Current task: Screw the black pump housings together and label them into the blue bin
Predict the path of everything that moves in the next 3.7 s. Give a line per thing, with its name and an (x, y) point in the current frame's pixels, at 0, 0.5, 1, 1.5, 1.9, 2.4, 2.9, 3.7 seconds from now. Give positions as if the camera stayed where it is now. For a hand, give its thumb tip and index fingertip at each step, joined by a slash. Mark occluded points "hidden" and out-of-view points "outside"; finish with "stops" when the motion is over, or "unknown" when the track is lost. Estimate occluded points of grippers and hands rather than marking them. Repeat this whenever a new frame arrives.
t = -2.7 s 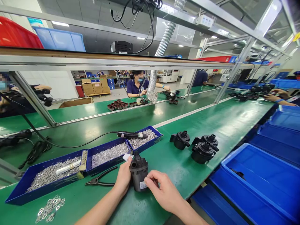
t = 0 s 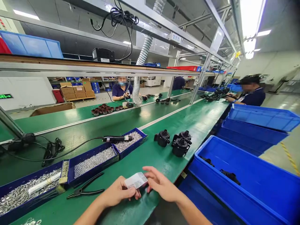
white label backing sheet: (136, 181) (139, 168) (135, 175) (135, 173) (136, 174) (138, 172) (137, 174) (134, 176)
left hand: (137, 189)/(140, 199) (135, 177)/(131, 161) (136, 178)/(136, 173) (135, 175)/(136, 176) (133, 173)/(133, 178) (133, 173)/(133, 179) (134, 174)/(132, 181) (131, 169)/(130, 176)
right hand: (149, 181)/(145, 170) (144, 173)/(142, 169) (142, 174)/(140, 171) (141, 173)/(140, 174) (143, 171)/(143, 177) (144, 173)/(141, 172) (142, 175)/(140, 176) (142, 174)/(138, 168)

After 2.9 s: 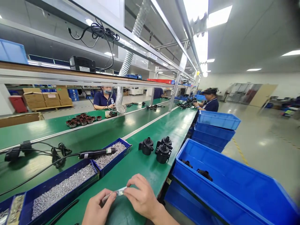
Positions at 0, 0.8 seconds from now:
left hand: (117, 192)/(115, 201) (114, 187)/(113, 196)
right hand: (126, 192)/(123, 194) (126, 191)/(121, 184)

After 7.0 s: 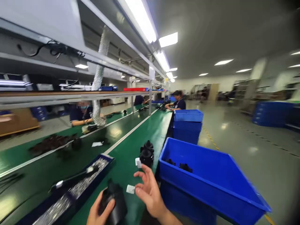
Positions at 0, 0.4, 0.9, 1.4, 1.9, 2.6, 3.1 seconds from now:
small white label: (131, 189) (122, 212) (117, 216) (116, 216) (115, 216) (117, 216) (118, 216)
small white label: (138, 162) (127, 171) (121, 172) (120, 173) (122, 170) stops
right hand: (136, 191)/(141, 168) (126, 204)/(130, 175) (123, 206)/(123, 179) (123, 207)/(122, 181) (121, 210)/(122, 182) (122, 205)/(125, 173) (122, 205)/(125, 173)

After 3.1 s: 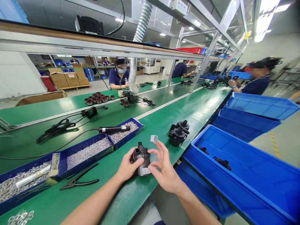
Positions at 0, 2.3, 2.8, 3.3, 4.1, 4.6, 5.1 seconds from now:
black pump housing: (141, 159) (263, 172) (266, 188) (270, 193) stops
black pump housing: (176, 137) (176, 137) (176, 137) (177, 136) (142, 159) stops
small white label: (154, 138) hidden hidden hidden (149, 143) (145, 170) (145, 170)
right hand: (150, 165)/(157, 142) (259, 178)/(268, 155) (262, 189)/(273, 167) (175, 143)/(184, 124) (149, 156)/(156, 137) (147, 165)/(150, 147) (147, 165)/(150, 147)

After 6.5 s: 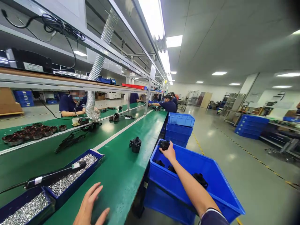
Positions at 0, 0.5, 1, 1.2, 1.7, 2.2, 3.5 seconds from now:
black pump housing: (164, 145) (162, 157) stops
black pump housing: (135, 145) (135, 145) (136, 144) (129, 155) (99, 198) (101, 203) (102, 202)
small white label: hidden hidden hidden hidden hidden (109, 209) (105, 215)
right hand: (160, 147)/(167, 140) (161, 148)/(164, 146) (133, 149)/(142, 137) (125, 162)/(134, 144) (103, 204)/(111, 168) (108, 201)/(115, 208) (105, 209)/(112, 213)

